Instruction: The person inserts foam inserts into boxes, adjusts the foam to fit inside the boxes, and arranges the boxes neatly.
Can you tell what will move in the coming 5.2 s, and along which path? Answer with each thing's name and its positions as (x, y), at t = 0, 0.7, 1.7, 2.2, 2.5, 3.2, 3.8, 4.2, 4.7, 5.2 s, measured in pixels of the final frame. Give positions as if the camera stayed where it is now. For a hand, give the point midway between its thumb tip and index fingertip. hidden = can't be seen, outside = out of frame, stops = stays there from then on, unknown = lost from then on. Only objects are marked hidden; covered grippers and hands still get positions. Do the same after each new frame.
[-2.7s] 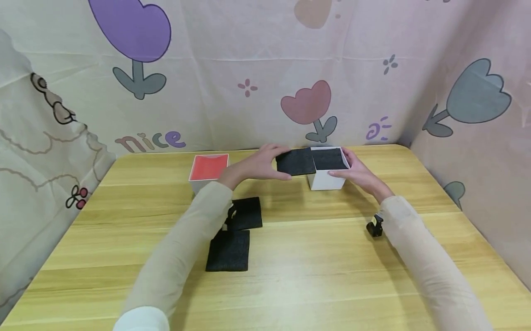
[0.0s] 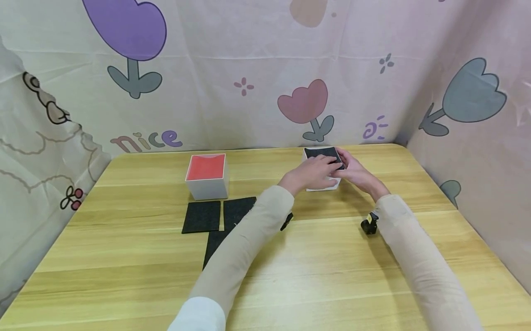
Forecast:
black foam square: (202, 217) (202, 217) (202, 217) (202, 217) (202, 217) (202, 217) (202, 217) (199, 217) (187, 224) (193, 222)
left hand: (336, 171) (333, 167) (337, 170) (306, 171) (277, 170) (204, 205) (190, 223) (187, 221) (176, 227) (179, 222)

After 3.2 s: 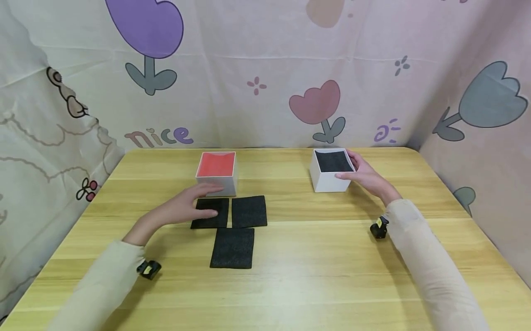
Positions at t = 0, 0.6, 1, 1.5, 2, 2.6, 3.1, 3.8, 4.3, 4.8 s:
black foam square: (211, 212) (211, 212) (211, 212) (199, 219) (205, 216) (222, 202) (255, 188) (302, 160) (330, 158) (329, 157)
left hand: (213, 201) (199, 218) (196, 217) (186, 222) (188, 218) (204, 205) (235, 190) (287, 162) (314, 159) (317, 160)

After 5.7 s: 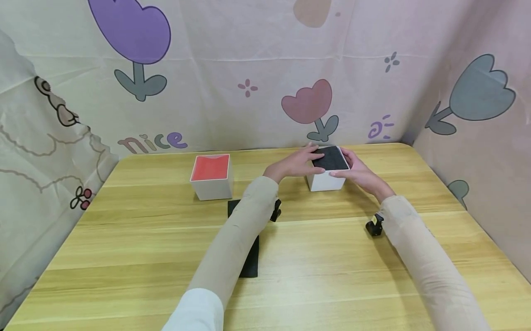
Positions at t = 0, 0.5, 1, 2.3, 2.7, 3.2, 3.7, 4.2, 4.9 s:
left hand: (321, 162) (330, 169) (339, 178) (316, 165) (317, 165) (296, 168) (262, 183) (232, 221) (219, 257)

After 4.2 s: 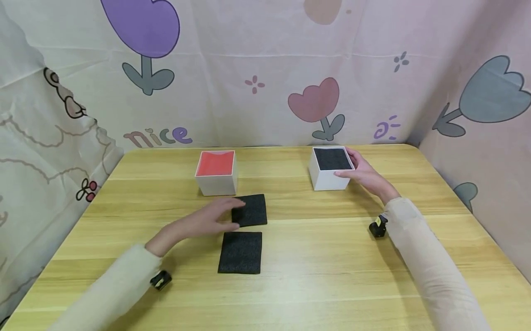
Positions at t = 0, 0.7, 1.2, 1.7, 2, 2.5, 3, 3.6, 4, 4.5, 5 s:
black foam square: (241, 253) (241, 253) (241, 253) (245, 249) (247, 235) (258, 205) (288, 175) (311, 160) (324, 157) (331, 157) (334, 157)
left hand: (235, 217) (222, 253) (224, 255) (228, 250) (230, 237) (244, 207) (271, 176) (298, 160) (309, 156) (319, 158) (320, 158)

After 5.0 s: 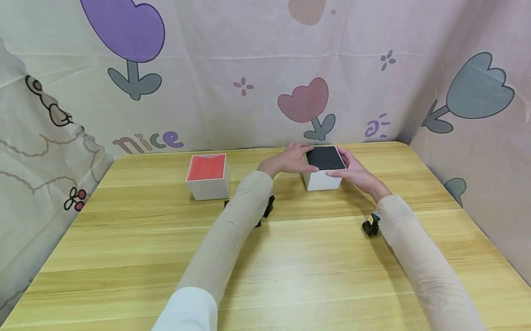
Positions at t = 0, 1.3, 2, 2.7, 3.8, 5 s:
left hand: (312, 158) (313, 177) (330, 176) (335, 168) (328, 159) (330, 163)

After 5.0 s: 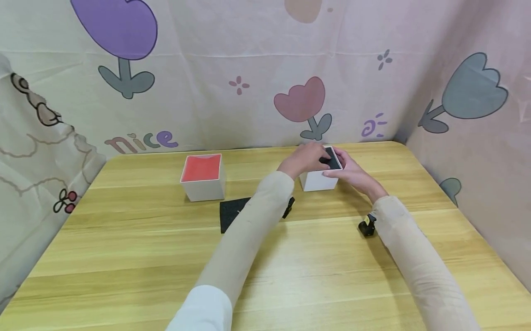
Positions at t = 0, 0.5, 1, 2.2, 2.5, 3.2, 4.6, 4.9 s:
black foam square: (231, 211) (231, 211) (231, 211) (230, 225) (232, 222) (254, 191) (324, 157) (324, 157)
left hand: (327, 164) (293, 157) (255, 186) (225, 224) (228, 223) (255, 191) (318, 157) (318, 158)

